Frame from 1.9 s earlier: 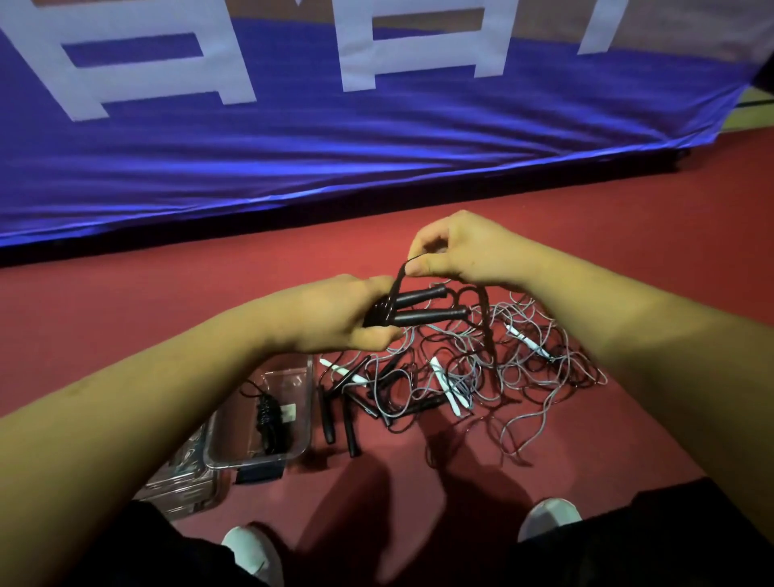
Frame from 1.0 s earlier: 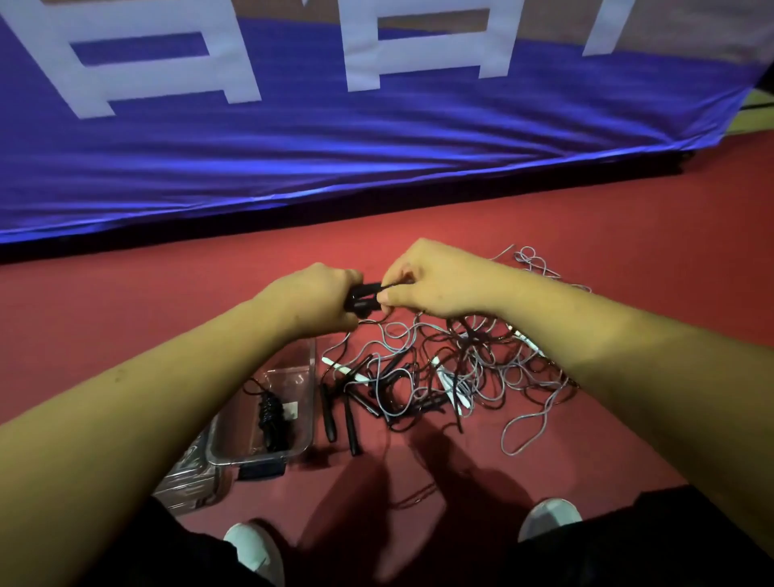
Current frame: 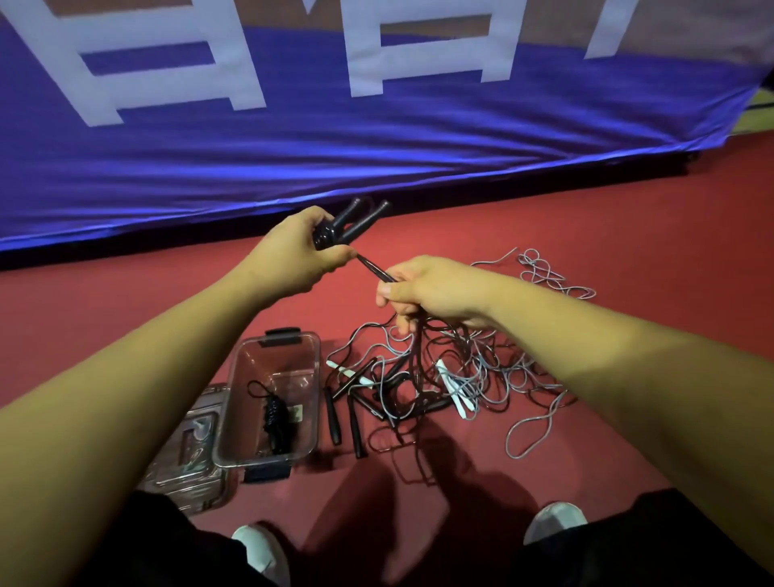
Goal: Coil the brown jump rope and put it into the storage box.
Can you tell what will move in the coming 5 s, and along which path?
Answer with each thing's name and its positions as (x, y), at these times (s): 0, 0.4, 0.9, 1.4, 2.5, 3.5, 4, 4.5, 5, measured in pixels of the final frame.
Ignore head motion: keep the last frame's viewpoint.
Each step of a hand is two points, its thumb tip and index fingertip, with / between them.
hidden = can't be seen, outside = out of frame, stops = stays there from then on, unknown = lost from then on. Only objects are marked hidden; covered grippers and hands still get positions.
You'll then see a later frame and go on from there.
dark brown jump rope: (336, 230) (311, 227) (269, 234) (211, 253) (386, 264) (361, 341) (378, 278) (344, 293) (381, 302)
left hand: (358, 249)/(339, 239) (320, 246)/(304, 226) (266, 256)/(243, 240) (211, 272)/(186, 259) (406, 295)/(401, 268) (365, 377)/(359, 340) (407, 307)/(409, 250) (343, 313)/(339, 279) (413, 323)/(391, 321)
right hand: (381, 288)/(379, 305) (383, 294)/(384, 312) (344, 292)/(380, 304) (414, 329)/(403, 350) (472, 302)/(458, 311) (397, 235)/(407, 263) (426, 268)/(418, 273) (355, 331)/(384, 333) (390, 270)/(393, 282)

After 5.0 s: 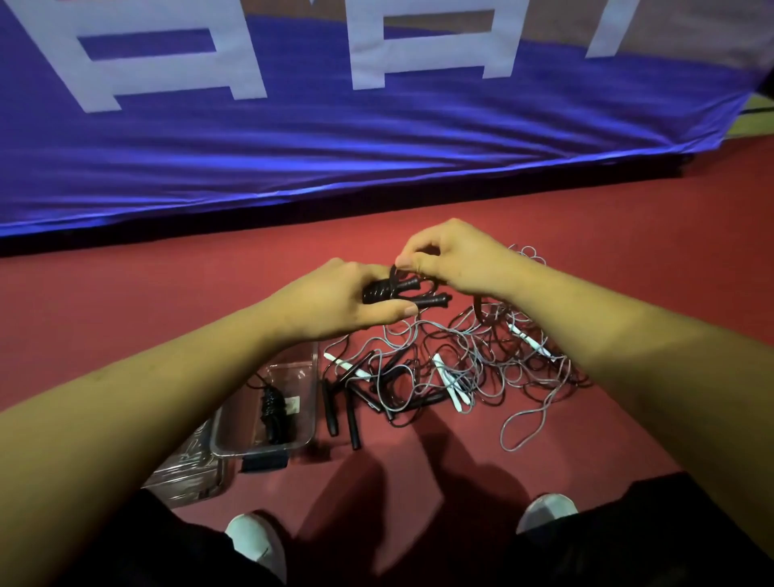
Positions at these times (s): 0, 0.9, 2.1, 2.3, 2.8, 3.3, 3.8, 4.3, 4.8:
dark brown jump rope: (385, 292) (351, 288) (358, 292) (373, 308) (379, 273) (335, 230) (385, 300) (352, 234) (347, 271)
left hand: (416, 312)/(394, 310) (343, 302)/(353, 269) (361, 303)/(367, 273) (383, 327)/(388, 297) (413, 290)/(389, 268) (361, 248)/(342, 226) (408, 326)/(373, 311) (377, 263)/(381, 215) (344, 296)/(341, 273)
right hand: (394, 260)/(396, 272) (364, 313)/(378, 321) (382, 320)/(393, 327) (382, 290)/(386, 291) (394, 257)/(391, 258) (395, 272)/(393, 294) (386, 255)/(391, 265) (398, 257)/(397, 283) (374, 295)/(401, 306)

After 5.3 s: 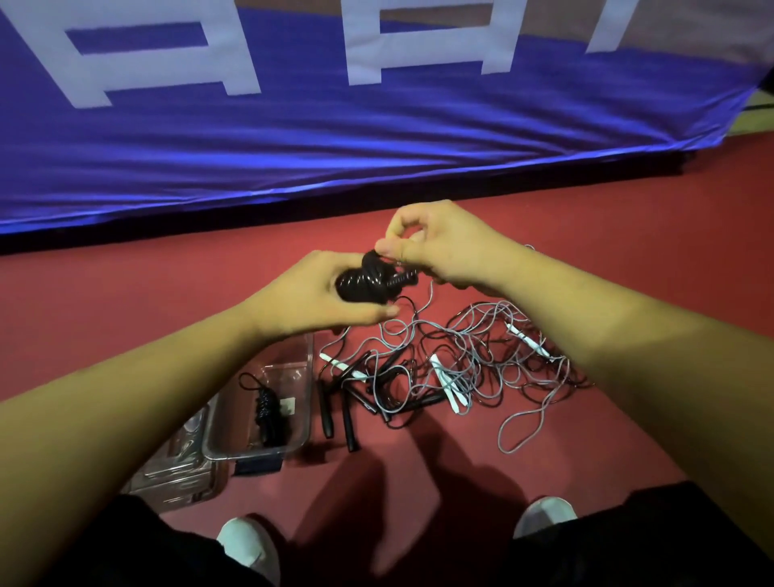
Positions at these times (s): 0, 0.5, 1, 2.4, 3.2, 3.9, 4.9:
dark brown jump rope: (366, 282) (346, 242) (354, 296) (347, 272) (337, 277) (338, 293) (360, 316)
left hand: (398, 319)/(389, 304) (378, 248)/(366, 231) (373, 323)/(366, 301) (357, 198)/(385, 216) (344, 200)/(381, 224) (357, 232)/(376, 261) (393, 240)/(400, 264)
right hand: (374, 246)/(390, 252) (385, 251)/(393, 273) (385, 311)/(381, 298) (388, 204)/(394, 212) (393, 189)/(384, 190) (374, 244)/(369, 235) (395, 265)/(400, 255)

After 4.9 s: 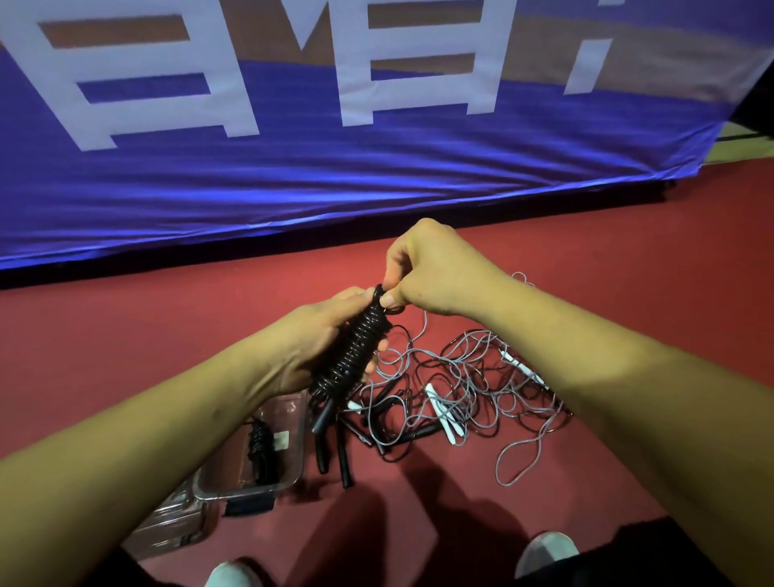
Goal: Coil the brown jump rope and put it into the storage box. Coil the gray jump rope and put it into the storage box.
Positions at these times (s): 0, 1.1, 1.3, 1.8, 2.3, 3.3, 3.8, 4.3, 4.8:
dark brown jump rope: (352, 351) (317, 350) (307, 351) (263, 426) (284, 445) stops
gray jump rope with black handles: (386, 411) (386, 411) (386, 411) (386, 411) (386, 411) (393, 412) (374, 299) (366, 246) (348, 303)
left hand: (381, 281)/(389, 302) (346, 302)/(349, 318) (318, 315)/(325, 318) (256, 413)/(261, 407) (272, 384)/(280, 385) (372, 417)/(371, 417) (365, 247)/(367, 260) (327, 336)/(325, 326) (370, 281)/(381, 286)
right hand: (383, 303)/(388, 294) (376, 276)/(369, 278) (352, 275)/(345, 274) (270, 398)/(266, 391) (342, 377)/(336, 379) (423, 424)/(418, 402) (384, 283)/(384, 293) (456, 153)/(439, 158) (357, 311)/(362, 335)

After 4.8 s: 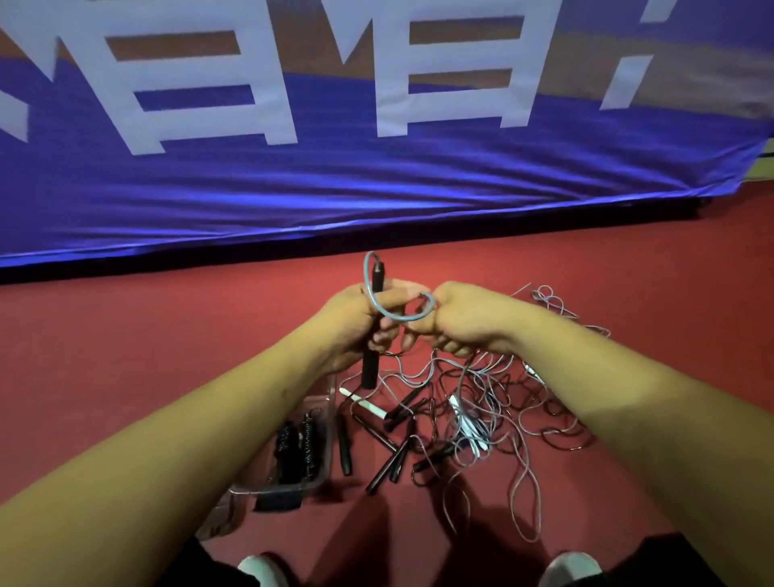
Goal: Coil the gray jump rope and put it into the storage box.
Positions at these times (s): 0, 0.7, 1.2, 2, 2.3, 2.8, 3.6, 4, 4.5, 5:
gray jump rope with black handles: (393, 315) (361, 319) (367, 271) (366, 271) (372, 318) (360, 274) (371, 272) (391, 317) (349, 260) (388, 302)
left hand: (418, 296)/(426, 300) (331, 298)/(331, 291) (312, 238)/(316, 246) (303, 245)/(312, 251) (327, 260)/(337, 246) (289, 231)/(296, 247) (350, 246)/(351, 266) (306, 264)/(315, 268) (312, 237)/(317, 249) (401, 287)/(397, 299)
right hand: (401, 323)/(405, 346) (407, 315)/(410, 335) (463, 362)/(476, 373) (448, 342)/(459, 353) (414, 323)/(423, 340) (452, 362)/(475, 370) (456, 338)/(459, 338) (442, 289)/(444, 303) (457, 329)/(474, 345) (412, 285)/(418, 304)

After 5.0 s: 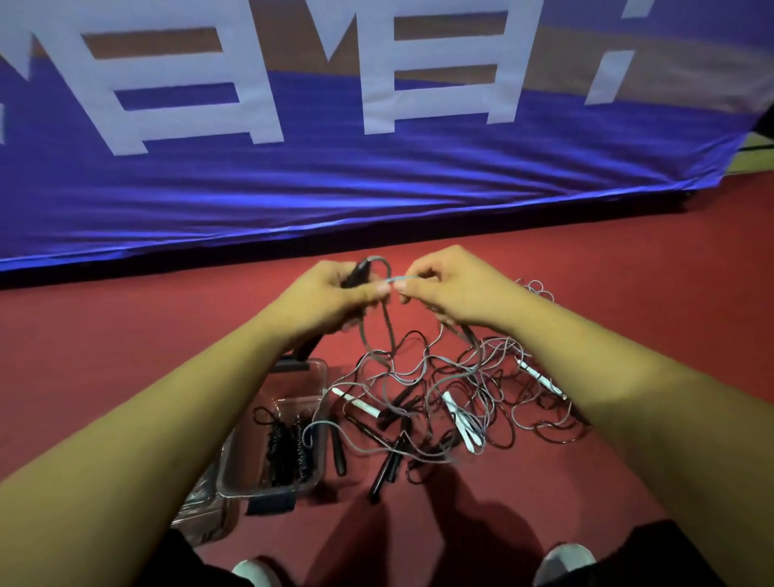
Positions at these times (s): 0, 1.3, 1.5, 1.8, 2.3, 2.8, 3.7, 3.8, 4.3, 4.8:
gray jump rope with black handles: (375, 297) (377, 280) (338, 254) (313, 289) (336, 258) (408, 357) (396, 331) (396, 316) (400, 319) (340, 246)
left hand: (389, 281)/(385, 294) (382, 261)/(377, 279) (307, 222)/(309, 236) (360, 246)/(363, 240) (316, 224)/(324, 241) (416, 295)/(443, 315) (427, 300)/(443, 319) (410, 292)/(441, 317) (419, 320)/(438, 338) (363, 251)/(368, 248)
right hand: (399, 279)/(406, 298) (446, 310)/(425, 299) (469, 343)/(462, 351) (417, 298)/(402, 306) (443, 322)/(450, 333) (461, 249)/(468, 242) (421, 261)/(421, 276) (432, 254)/(430, 266) (435, 260)/(431, 272) (415, 283)/(407, 299)

